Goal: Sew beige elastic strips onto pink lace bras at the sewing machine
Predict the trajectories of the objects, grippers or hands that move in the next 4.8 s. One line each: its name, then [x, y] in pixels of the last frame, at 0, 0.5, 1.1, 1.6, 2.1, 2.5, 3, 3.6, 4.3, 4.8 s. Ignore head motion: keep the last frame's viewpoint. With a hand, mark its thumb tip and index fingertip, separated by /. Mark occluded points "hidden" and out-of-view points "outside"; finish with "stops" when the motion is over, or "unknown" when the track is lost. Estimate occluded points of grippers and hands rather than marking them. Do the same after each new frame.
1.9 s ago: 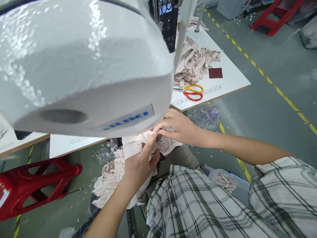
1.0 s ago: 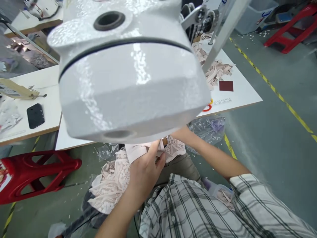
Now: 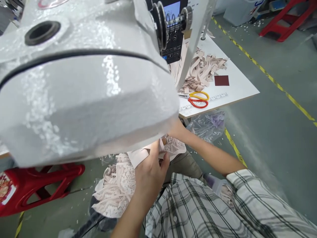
red and yellow scissors: [196, 99] [196, 99] [196, 99] [196, 99] [196, 99] [196, 99] [200, 110] [173, 176] [174, 177] [166, 179]
pink lace bra: [158, 149] [159, 149] [172, 158] [169, 155] [167, 157] [171, 153] [173, 157] [162, 163] [159, 164] [158, 163]
left hand: [163, 152]/[156, 137] [160, 154]/[153, 138] [192, 182]/[177, 164] [167, 164]/[166, 177] [159, 163]/[163, 170] [165, 158]/[161, 170] [162, 167]/[160, 169] [156, 163]/[156, 169] [153, 165]/[154, 171] [152, 163]/[152, 170]
right hand: [154, 121]/[148, 111] [166, 125]/[165, 118] [179, 155]/[176, 153] [166, 163]/[164, 163] [161, 164]/[160, 156] [170, 153]/[166, 153] [200, 114]/[199, 109] [180, 175]/[174, 165] [183, 175]/[176, 169] [175, 180]/[169, 168]

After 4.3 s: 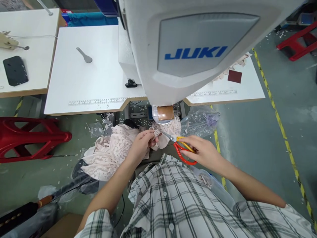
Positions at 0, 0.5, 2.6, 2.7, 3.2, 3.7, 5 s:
red and yellow scissors: [180, 145] [175, 145] [214, 84] stops
pink lace bra: [164, 134] [163, 133] [167, 128] [165, 122] [161, 119] [162, 119] [165, 121]
left hand: [158, 133]/[158, 139] [158, 131]/[155, 139] [174, 148]/[165, 118] [173, 136]/[170, 113] [168, 127]/[163, 108] [167, 126]/[163, 106] [166, 127]/[162, 111]
right hand: [184, 149]/[178, 143] [175, 151]/[172, 141] [177, 110]/[182, 113] [176, 105]/[178, 104] [170, 90]/[168, 90] [171, 90]/[168, 91] [186, 94]/[181, 95]

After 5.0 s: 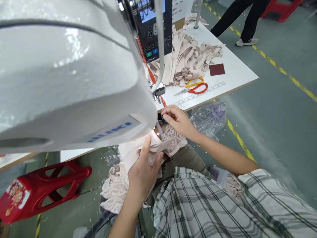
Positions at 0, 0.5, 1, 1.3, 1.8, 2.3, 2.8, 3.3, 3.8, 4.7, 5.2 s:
red and yellow scissors: [193, 87] [193, 87] [193, 87] [193, 87] [193, 87] [193, 87] [193, 87] [199, 86] [188, 92] [189, 159] [191, 159]
pink lace bra: [154, 145] [156, 146] [156, 147] [173, 149] [182, 149] [176, 152] [212, 140] [194, 153] [188, 155] [167, 156] [169, 154]
left hand: [156, 152]/[148, 136] [155, 151]/[146, 137] [166, 158]/[145, 139] [189, 176]/[172, 154] [179, 172]/[186, 162] [170, 166]/[176, 171] unknown
right hand: [163, 115]/[162, 116] [168, 116]/[166, 118] [167, 138]/[167, 132] [173, 146]/[178, 152] [180, 169]/[190, 171] [178, 162]/[176, 158] [191, 168]/[193, 172] [224, 82]/[216, 82] [204, 88]/[197, 86] [192, 165]/[182, 159] [194, 165]/[183, 160]

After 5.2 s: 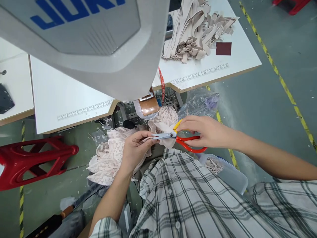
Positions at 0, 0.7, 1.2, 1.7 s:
red and yellow scissors: [182, 137] [182, 138] [187, 135] [199, 88]
left hand: [157, 139]/[155, 137] [161, 139]/[157, 138] [159, 138]/[155, 137] [146, 139]/[149, 140]
right hand: [187, 138]/[176, 133] [187, 137]/[176, 135] [189, 136]/[181, 133] [199, 90]/[198, 85]

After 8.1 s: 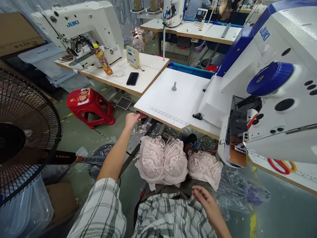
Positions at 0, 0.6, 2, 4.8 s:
pink lace bra: [163, 161] [163, 161] [222, 217] [207, 172]
left hand: [138, 112]/[136, 113] [141, 115]/[143, 118] unknown
right hand: [194, 187]/[192, 187] [202, 187]/[197, 187] outside unknown

